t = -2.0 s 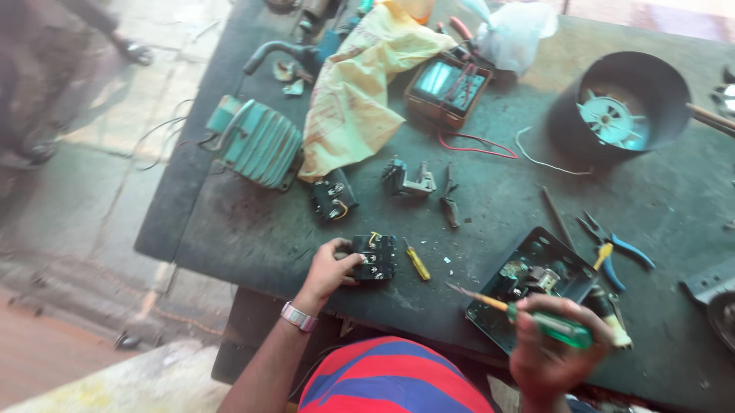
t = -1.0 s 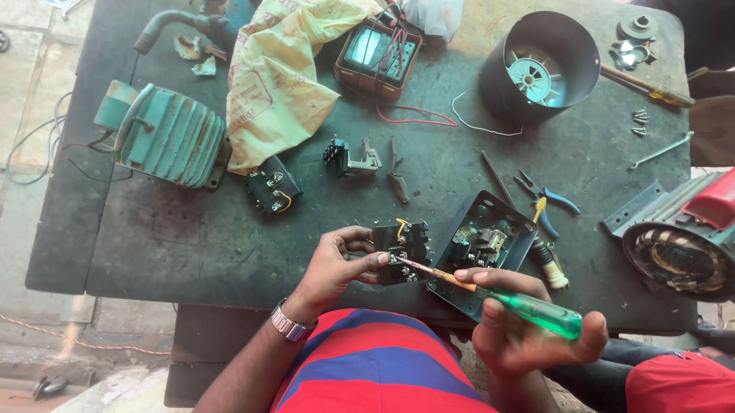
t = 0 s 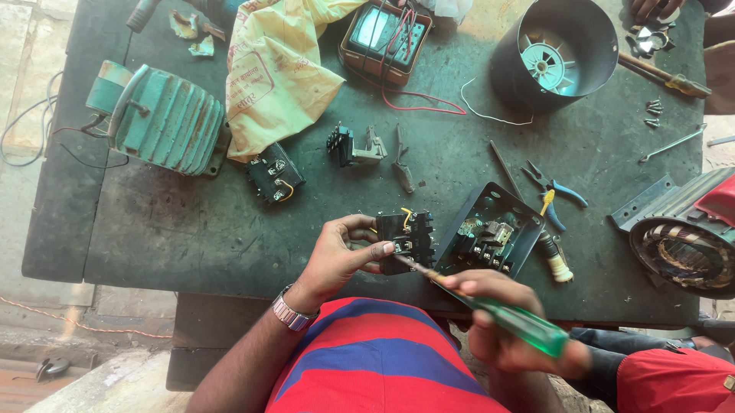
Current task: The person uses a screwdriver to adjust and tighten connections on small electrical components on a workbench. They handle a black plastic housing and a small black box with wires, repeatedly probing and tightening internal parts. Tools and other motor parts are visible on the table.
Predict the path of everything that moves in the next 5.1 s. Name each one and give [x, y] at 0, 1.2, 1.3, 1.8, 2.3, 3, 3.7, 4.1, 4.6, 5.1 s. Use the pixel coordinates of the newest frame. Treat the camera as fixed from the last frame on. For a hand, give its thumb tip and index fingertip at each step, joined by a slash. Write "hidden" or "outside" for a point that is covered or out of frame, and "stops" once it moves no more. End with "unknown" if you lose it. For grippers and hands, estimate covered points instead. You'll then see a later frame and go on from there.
green-handled screwdriver: [488, 307] [422, 253] [423, 253] [421, 252] [517, 240] [520, 180] [445, 187] [536, 189] [494, 226] [434, 247]
black relay block with yellow wire: [405, 241] [407, 228] [408, 228] [407, 228] [408, 234] [367, 239] [346, 237] [381, 245] stops
small yellow screwdriver: [382, 245] [382, 245] [382, 245] [382, 245] hidden hidden [433, 189] [463, 173] stops
left hand: [389, 245]/[388, 228] [403, 251]/[389, 235] [404, 251]/[388, 234] [403, 249]/[389, 234] [396, 246]/[386, 230] [350, 248]/[344, 234] [330, 246]/[324, 233] [372, 248]/[365, 236] [365, 250]/[362, 230] [368, 251]/[359, 220]
right hand: [484, 319]/[503, 297] [412, 258]/[418, 253] [411, 258]/[419, 257] [408, 257]/[416, 254] [494, 231]/[493, 237] [500, 183]/[506, 170] [432, 198]/[445, 192] [529, 179]/[536, 155] [471, 222]/[554, 209] [412, 250]/[462, 230]

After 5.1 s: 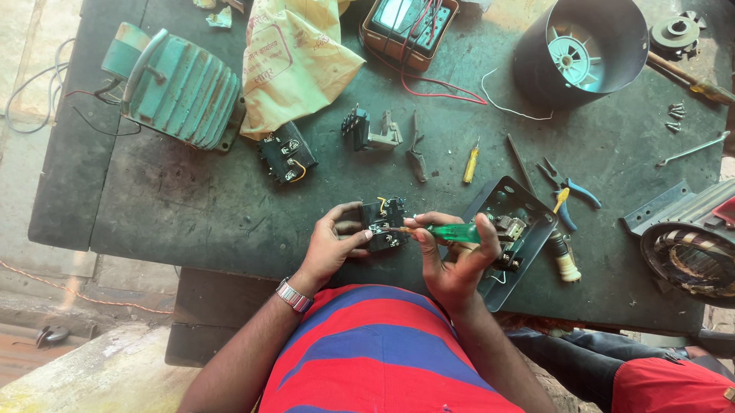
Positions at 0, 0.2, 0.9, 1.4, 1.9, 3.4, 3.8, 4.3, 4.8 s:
green-handled screwdriver: [442, 232] [438, 230] [423, 232] [415, 232] [446, 245] [416, 250] [413, 254] [409, 252] [408, 241]
black relay block with yellow wire: [384, 224] [384, 224] [384, 223] [385, 225] [403, 237] [390, 239] stops
left hand: [372, 232]/[364, 201] [371, 231]/[364, 200] [372, 231]/[365, 199] [373, 233]/[355, 189] [396, 241]/[386, 200] [393, 269]/[373, 202] [393, 268]/[373, 201] [391, 270]/[373, 202] [390, 271]/[379, 198]
right hand: [419, 234]/[473, 216] [418, 232]/[467, 214] [438, 248]/[452, 214] [432, 230]/[435, 216] [462, 238]/[457, 212] [435, 240]/[424, 219] [433, 250]/[413, 234] [420, 241]/[403, 218] [401, 248]/[406, 214]

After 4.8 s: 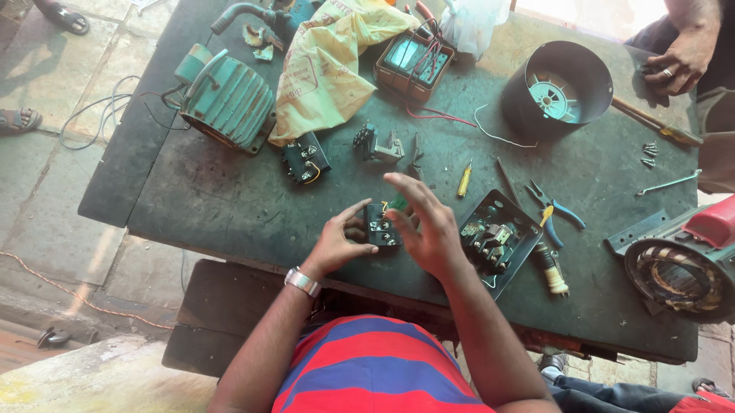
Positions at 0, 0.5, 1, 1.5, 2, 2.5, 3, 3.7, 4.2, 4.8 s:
green-handled screwdriver: [397, 206] [473, 210] [450, 203] [443, 193] [439, 192] stops
black relay block with yellow wire: [384, 225] [386, 227] [390, 225] [389, 223] [390, 221] [391, 221] [398, 225] [401, 227] stops
left hand: [383, 250]/[377, 188] [370, 193]/[365, 183] [404, 222]/[400, 183] [405, 221]/[404, 199] [404, 221]/[402, 196] [404, 221]/[404, 197] [413, 222]/[405, 197] stops
right hand: [392, 215]/[396, 181] [475, 209]/[513, 182] [444, 204]/[487, 173] [439, 197]/[471, 165] [432, 197]/[459, 167] [447, 188]/[447, 157] [442, 191]/[445, 161] [439, 189]/[446, 154] [436, 182]/[443, 156] [438, 180]/[438, 159]

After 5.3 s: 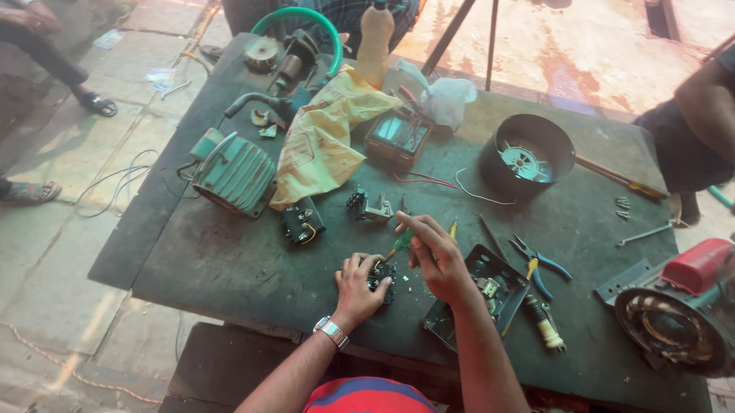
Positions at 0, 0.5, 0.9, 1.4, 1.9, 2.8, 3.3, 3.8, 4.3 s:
green-handled screwdriver: [399, 244] [402, 242] [410, 237] [409, 242] [405, 241] [419, 279] [419, 281] [418, 281] [411, 277]
left hand: [394, 276]/[388, 254] [391, 277]/[383, 254] [392, 275]/[389, 251] [391, 276]/[388, 254] [391, 277]/[388, 253] [383, 305]/[393, 289] stops
right hand: [413, 237]/[396, 214] [415, 229]/[409, 213] [407, 239]/[408, 214] [410, 244]/[410, 216] [415, 232]/[410, 216] [418, 280]/[430, 259] [414, 280]/[428, 261] [411, 280]/[424, 259] [414, 282]/[422, 258]

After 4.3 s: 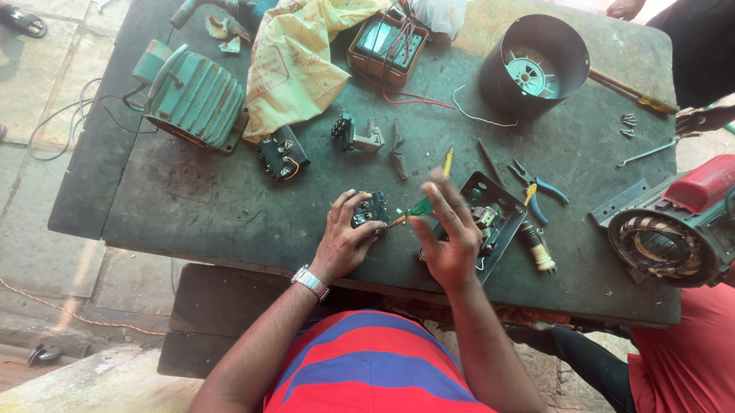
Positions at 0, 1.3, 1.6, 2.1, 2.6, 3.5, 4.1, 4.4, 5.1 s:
green-handled screwdriver: [417, 211] [405, 220] [406, 220] [409, 218] [413, 216] [412, 222] [588, 267] [502, 273] [433, 270]
black relay block with yellow wire: [369, 212] [371, 212] [371, 212] [372, 212] [371, 211] [371, 213] [377, 220] [376, 221] [333, 220]
black open housing box with contactor: [482, 226] [482, 226] [482, 226] [482, 226] [482, 226] [482, 226] [482, 226] [476, 236] [446, 216]
left hand: [380, 237]/[388, 225] [382, 237]/[386, 222] [383, 236]/[387, 222] [386, 235]/[389, 221] [387, 234]/[388, 213] [388, 236]/[387, 215] [383, 242]/[387, 196] [381, 245]/[381, 193] [349, 245]/[321, 195]
right hand: [419, 217]/[430, 190] [414, 225]/[410, 197] [414, 225]/[409, 196] [418, 215]/[412, 193] [426, 213]/[414, 196] [423, 217]/[413, 206] [574, 259]/[592, 236] [485, 263]/[505, 251] [422, 265]/[464, 230]

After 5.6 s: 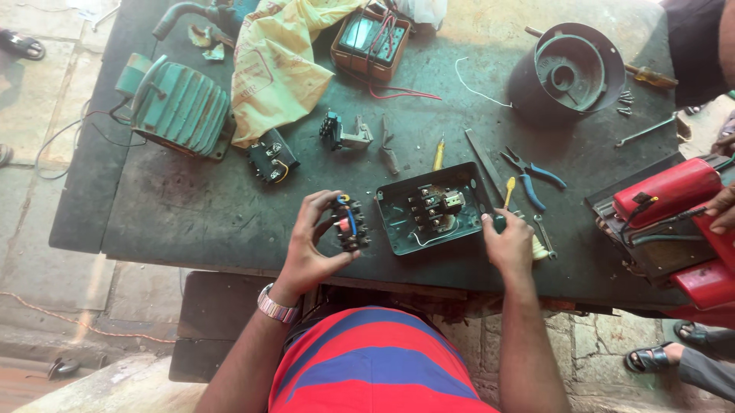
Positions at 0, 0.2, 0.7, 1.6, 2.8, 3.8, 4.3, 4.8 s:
green-handled screwdriver: [498, 223] [493, 231] [487, 248] [399, 259] [446, 261] [494, 222] [488, 248] [507, 214]
black relay block with yellow wire: [348, 223] [376, 218] [384, 208] [386, 201] [390, 208] [406, 194] [406, 194] [411, 187]
black open housing box with contactor: [434, 208] [428, 210] [425, 212] [428, 212] [429, 212] [422, 215] [421, 222] [423, 211]
left hand: [357, 254]/[341, 193] [379, 250]/[372, 188] [384, 234]/[398, 181] [388, 227]/[399, 171] [394, 237]/[404, 180] [371, 204]/[382, 178] [391, 158]/[390, 152] [414, 231]/[396, 167]
right hand: [481, 210]/[496, 204] [474, 220]/[486, 220] [468, 233]/[473, 235] [396, 263]/[391, 239] [422, 258]/[416, 242] [476, 207]/[489, 190] [471, 241]/[474, 237] [485, 197]/[481, 194]

